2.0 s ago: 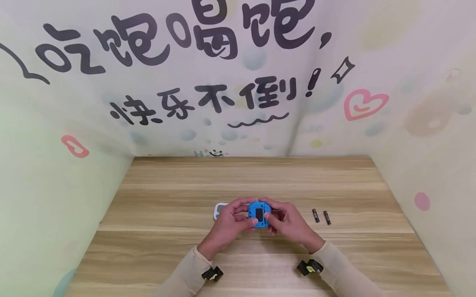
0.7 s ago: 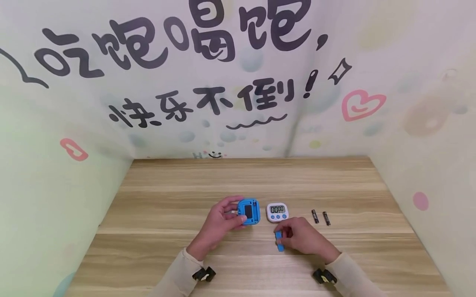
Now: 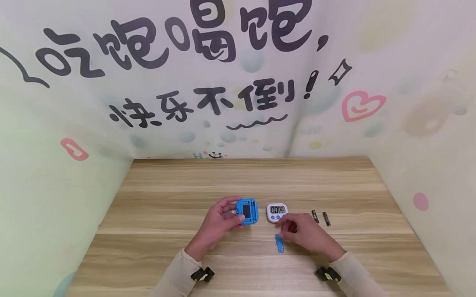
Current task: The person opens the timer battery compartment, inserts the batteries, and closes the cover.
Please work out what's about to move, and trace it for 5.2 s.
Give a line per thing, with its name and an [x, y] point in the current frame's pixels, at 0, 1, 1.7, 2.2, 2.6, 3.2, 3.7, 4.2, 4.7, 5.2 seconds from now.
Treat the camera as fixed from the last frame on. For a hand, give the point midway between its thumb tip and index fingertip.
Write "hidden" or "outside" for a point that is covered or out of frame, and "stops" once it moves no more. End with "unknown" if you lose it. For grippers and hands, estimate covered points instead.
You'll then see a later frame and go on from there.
blue digital timer: [247, 211] [246, 211] [246, 212] [247, 213] [250, 215] [252, 217] stops
black AAA battery: [315, 216] [315, 216] [313, 212] [297, 209] [282, 208] [265, 215] [262, 219] [260, 215] stops
left hand: [242, 208] [241, 206] [241, 207] [242, 208] [246, 210] [248, 211] [249, 212] stops
right hand: [277, 230] [310, 215] [309, 213] [294, 209] [279, 209] [263, 215] [257, 220] [258, 215] stops

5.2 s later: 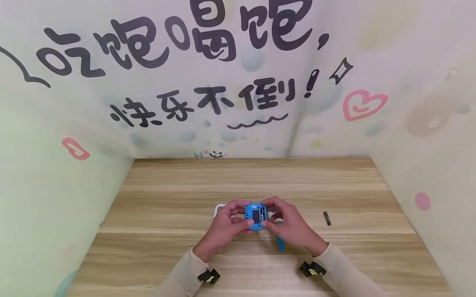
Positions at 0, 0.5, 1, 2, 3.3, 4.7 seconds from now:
blue digital timer: [256, 217] [256, 218] [247, 213] [245, 216] [249, 222] [254, 223]
blue battery cover: [280, 243] [280, 243] [280, 243] [280, 244] [267, 223] [262, 224]
black AAA battery: [263, 214] [263, 216] [253, 211] [251, 215] [255, 221] hidden
left hand: [252, 212] [252, 212] [243, 208] [241, 211] [245, 217] [250, 216]
right hand: [258, 214] [259, 215] [268, 222] [276, 245] [263, 219] [260, 222]

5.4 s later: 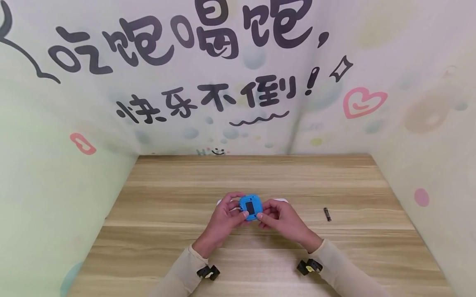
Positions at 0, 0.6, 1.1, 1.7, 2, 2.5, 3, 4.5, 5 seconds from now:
white digital timer: [219, 202] [219, 202] [219, 202] [219, 202] [219, 202] [222, 205] [225, 208] [245, 209] [251, 209]
left hand: [246, 204] [245, 204] [247, 206] [251, 207] [251, 209] [250, 206] [230, 206] [242, 207] [244, 207]
right hand: [257, 214] [258, 208] [254, 207] [256, 206] [256, 207] [252, 206] [234, 207] [251, 207] [257, 208]

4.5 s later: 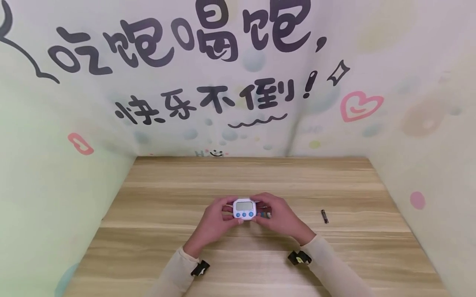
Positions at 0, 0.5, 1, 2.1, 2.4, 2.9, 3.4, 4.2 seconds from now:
white battery cover: hidden hidden hidden [249, 201] [253, 206] stops

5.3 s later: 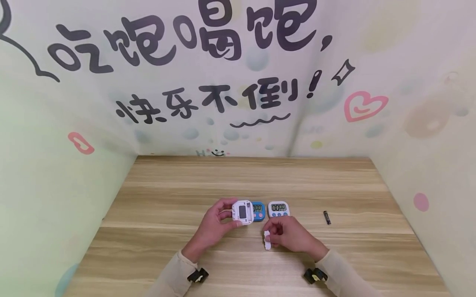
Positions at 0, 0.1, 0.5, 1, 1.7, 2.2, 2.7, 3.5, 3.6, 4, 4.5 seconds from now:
black AAA battery: [326, 217] [326, 217] [326, 217] [326, 217] [326, 217] [326, 217] [326, 215] [321, 215] [320, 214] [312, 209] [290, 204]
right hand: [263, 237] [264, 237] [263, 239] [264, 236] [291, 211] [313, 200] [317, 212] [321, 218] [319, 217] [312, 212] [290, 207]

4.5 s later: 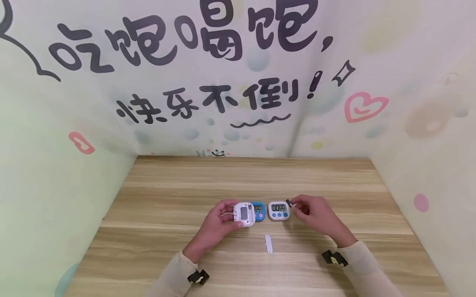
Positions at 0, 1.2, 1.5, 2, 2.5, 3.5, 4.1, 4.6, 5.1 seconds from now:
black AAA battery: [290, 205] [260, 215] [260, 216] [258, 212] [258, 213] [256, 215] [244, 212] stops
right hand: [290, 207] [259, 219] [257, 220] [256, 215] [256, 212] [253, 214] [261, 229] [264, 243] [264, 244]

